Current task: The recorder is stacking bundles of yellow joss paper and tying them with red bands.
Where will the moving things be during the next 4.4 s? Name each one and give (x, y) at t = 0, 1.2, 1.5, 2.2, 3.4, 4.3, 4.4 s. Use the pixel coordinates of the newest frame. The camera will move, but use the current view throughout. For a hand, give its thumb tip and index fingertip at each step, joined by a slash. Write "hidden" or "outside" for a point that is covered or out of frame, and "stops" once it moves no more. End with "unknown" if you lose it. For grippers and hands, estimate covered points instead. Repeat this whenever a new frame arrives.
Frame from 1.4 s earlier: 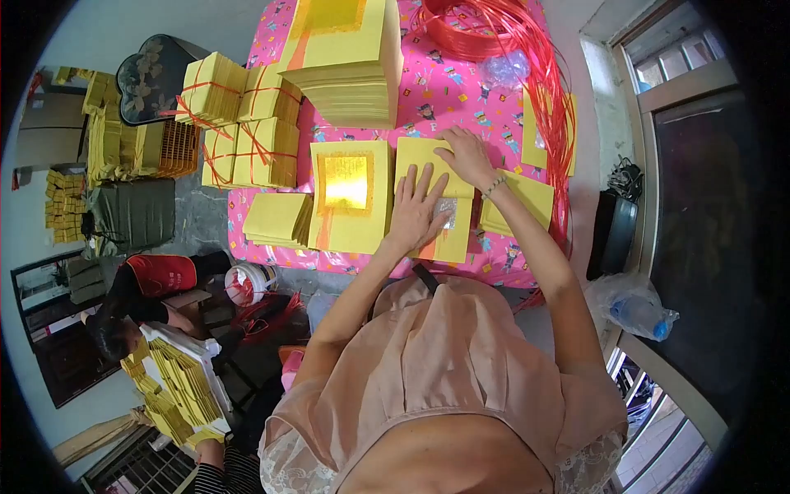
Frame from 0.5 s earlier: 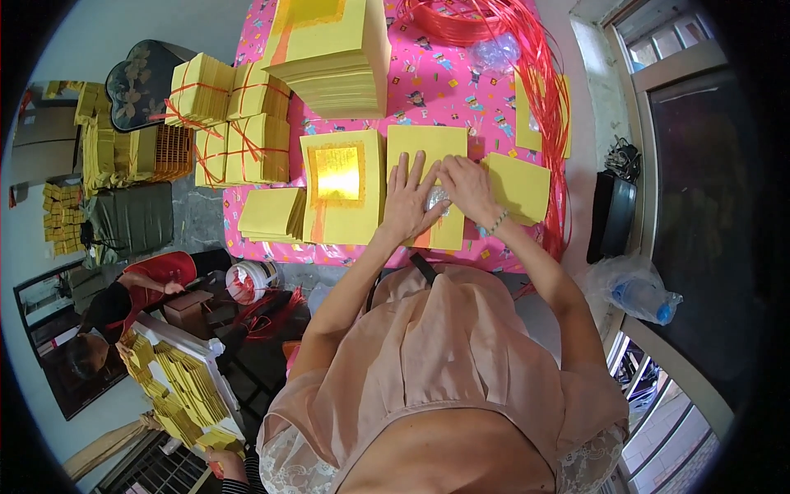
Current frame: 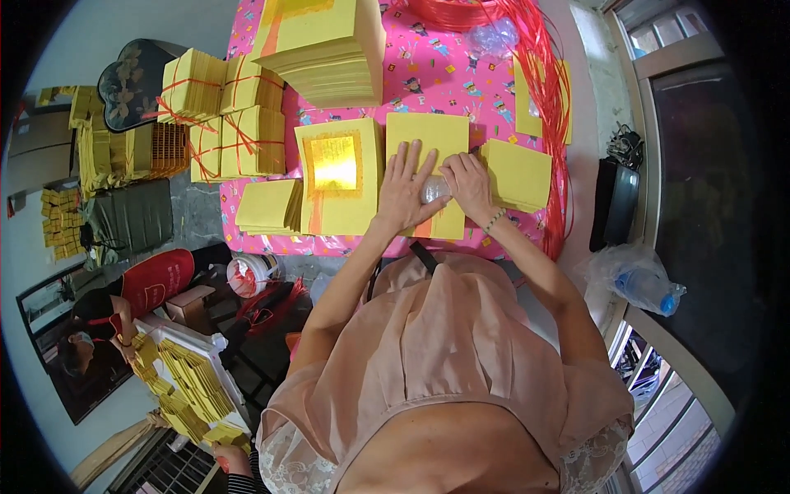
yellow joss paper with silver foil: (427, 144) (491, 141) (515, 166) (507, 173) (520, 170) stops
left hand: (447, 199)/(434, 151) (468, 165)/(491, 143) (494, 193)/(514, 174) (490, 196)/(502, 182) (417, 226)/(417, 206) (413, 236)/(411, 215) (413, 236)/(411, 215)
right hand: (443, 170)/(449, 167) (518, 162)/(525, 145) (534, 185)/(546, 167) (526, 193)/(542, 175) (446, 241)/(446, 222) (443, 222)/(452, 221) (444, 222)/(452, 221)

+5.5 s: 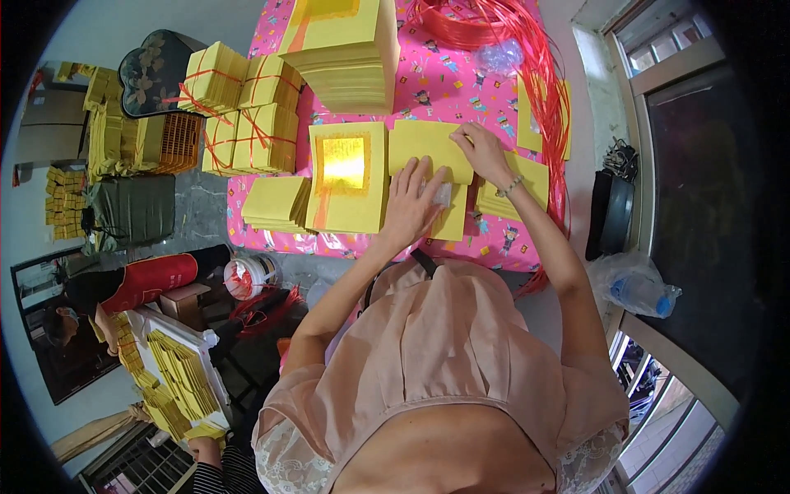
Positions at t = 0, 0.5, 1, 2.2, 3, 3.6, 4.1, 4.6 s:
yellow joss paper with silver foil: (431, 151) (431, 150) (431, 151) (430, 152) (430, 150) (444, 135) (516, 170) (510, 184)
left hand: (440, 206)/(443, 171) (450, 195)/(446, 155) (450, 193)/(445, 154) (453, 201)/(445, 156) (440, 202)/(432, 154) (420, 157)/(438, 131) (493, 196)/(513, 179) (487, 208)/(507, 192)
right hand: (452, 136)/(460, 138) (445, 124)/(453, 121) (431, 133)/(432, 125) (447, 171)/(453, 167) (443, 182)/(448, 173) (461, 155)/(474, 136) (536, 190)/(542, 178) (530, 204)/(539, 193)

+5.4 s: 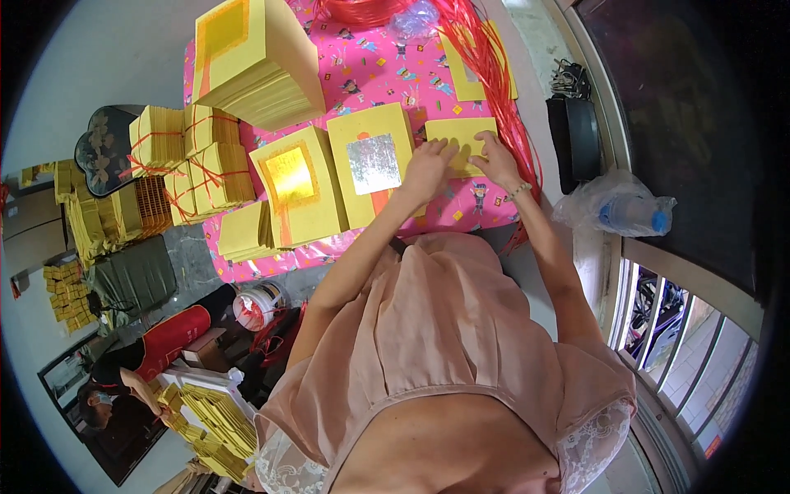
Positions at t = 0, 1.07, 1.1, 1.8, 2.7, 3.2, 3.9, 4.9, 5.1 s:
yellow joss paper with silver foil: (373, 164) (373, 164) (373, 164) (371, 166) (369, 160) (366, 135) stops
left hand: (447, 170)/(456, 148) (376, 225)/(369, 197) (376, 226)/(369, 197) (376, 223)/(367, 205) (370, 206)/(359, 194) (398, 189)/(379, 149) (404, 180)/(380, 140) stops
right hand: (470, 160)/(478, 139) (418, 215)/(410, 198) (418, 217)/(408, 200) (408, 202)/(419, 200) (403, 187)/(405, 182) (385, 107)/(390, 105) (367, 118)/(367, 109) (366, 119)/(365, 109) (384, 143)/(385, 138)

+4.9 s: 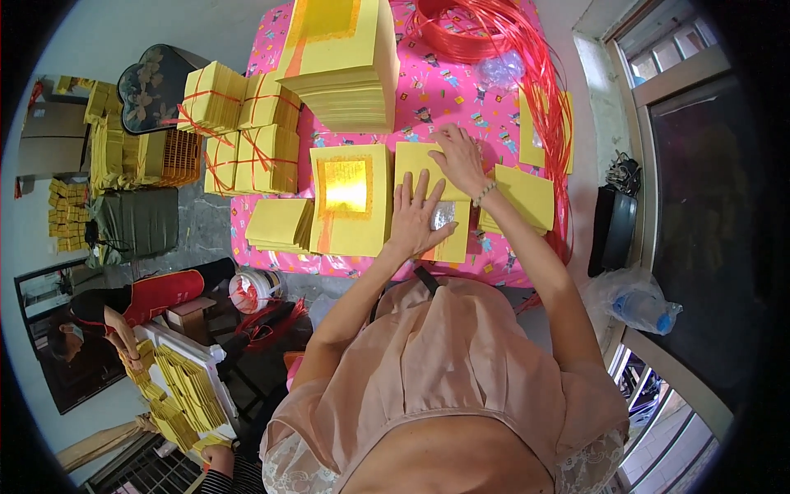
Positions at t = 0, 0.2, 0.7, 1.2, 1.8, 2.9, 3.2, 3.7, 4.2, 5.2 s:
yellow joss paper with silver foil: (433, 172) (433, 171) (435, 172) (432, 172) (435, 163) (515, 200) (514, 200) (514, 200) (524, 194) (524, 194)
left hand: (453, 225)/(442, 181) (452, 227)/(441, 183) (449, 230)/(440, 182) (441, 231)/(428, 178) (403, 155)/(379, 141) (495, 205)/(486, 172) (493, 206)/(486, 175) (489, 205)/(487, 168) (419, 248)/(420, 226) (414, 256)/(417, 239)
right hand: (433, 153)/(435, 143) (443, 183)/(446, 177) (445, 199)/(450, 195) (440, 205)/(444, 187) (455, 183)/(455, 171) (532, 220)/(545, 204) (524, 214)/(537, 196) (510, 213)/(520, 194) (484, 225)/(486, 208) (447, 245)/(455, 245)

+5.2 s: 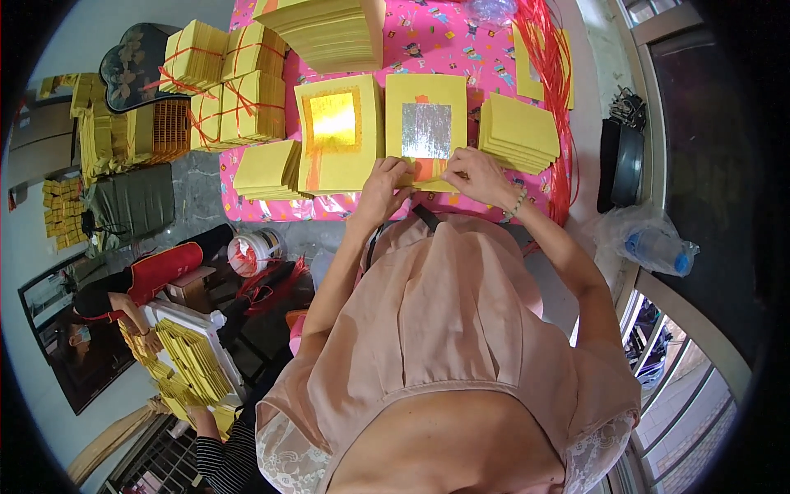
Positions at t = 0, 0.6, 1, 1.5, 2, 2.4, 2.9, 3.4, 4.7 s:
yellow joss paper with silver foil: (426, 131) (426, 131) (425, 130) (425, 129) (425, 129) (425, 129) (426, 105) stops
left hand: (410, 191)/(412, 172) (410, 191)/(409, 170) (410, 191)/(409, 170) (410, 191)/(408, 169) (410, 191)/(408, 169) (413, 180)/(410, 167) (426, 148)/(424, 114) (445, 144)/(439, 103) (446, 152)/(438, 108)
right hand: (445, 176)/(454, 178) (446, 191)/(455, 182) (446, 182)/(455, 179) (445, 181)/(454, 179) (446, 180)/(454, 177) (445, 183)/(450, 172) (448, 99)/(450, 96) (435, 78)/(437, 72) (442, 122)/(446, 118)

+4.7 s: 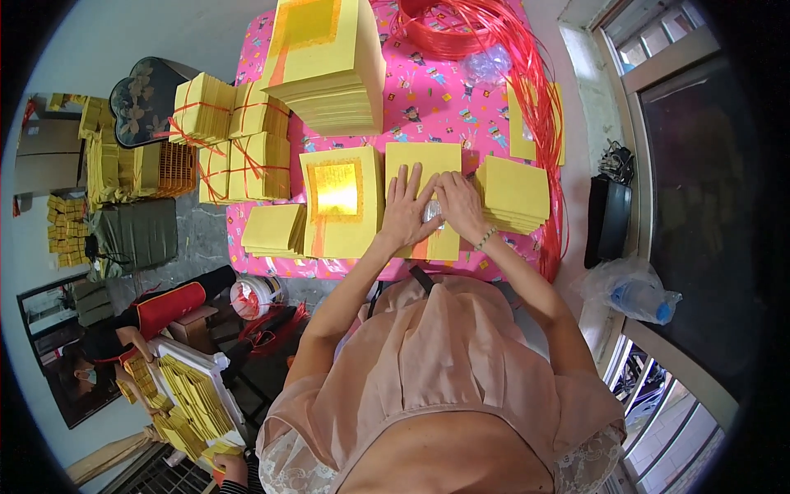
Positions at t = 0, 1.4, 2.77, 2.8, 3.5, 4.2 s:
stack of folded yellow joss paper: (511, 196) (511, 196) (511, 196) (511, 196) (503, 197) (489, 169)
yellow joss paper with silver foil: (423, 170) (428, 157) (507, 189) (514, 193) (499, 185) (495, 148)
left hand: (442, 218)/(435, 175) (418, 177)/(427, 150) (493, 216)/(503, 201) (495, 217)/(505, 202) (485, 211)/(494, 198) (460, 200)/(441, 123)
right hand: (438, 190)/(442, 185) (441, 182)/(450, 164) (517, 216)/(539, 217) (515, 219)/(538, 223) (495, 203)/(500, 213) (483, 206)/(514, 169)

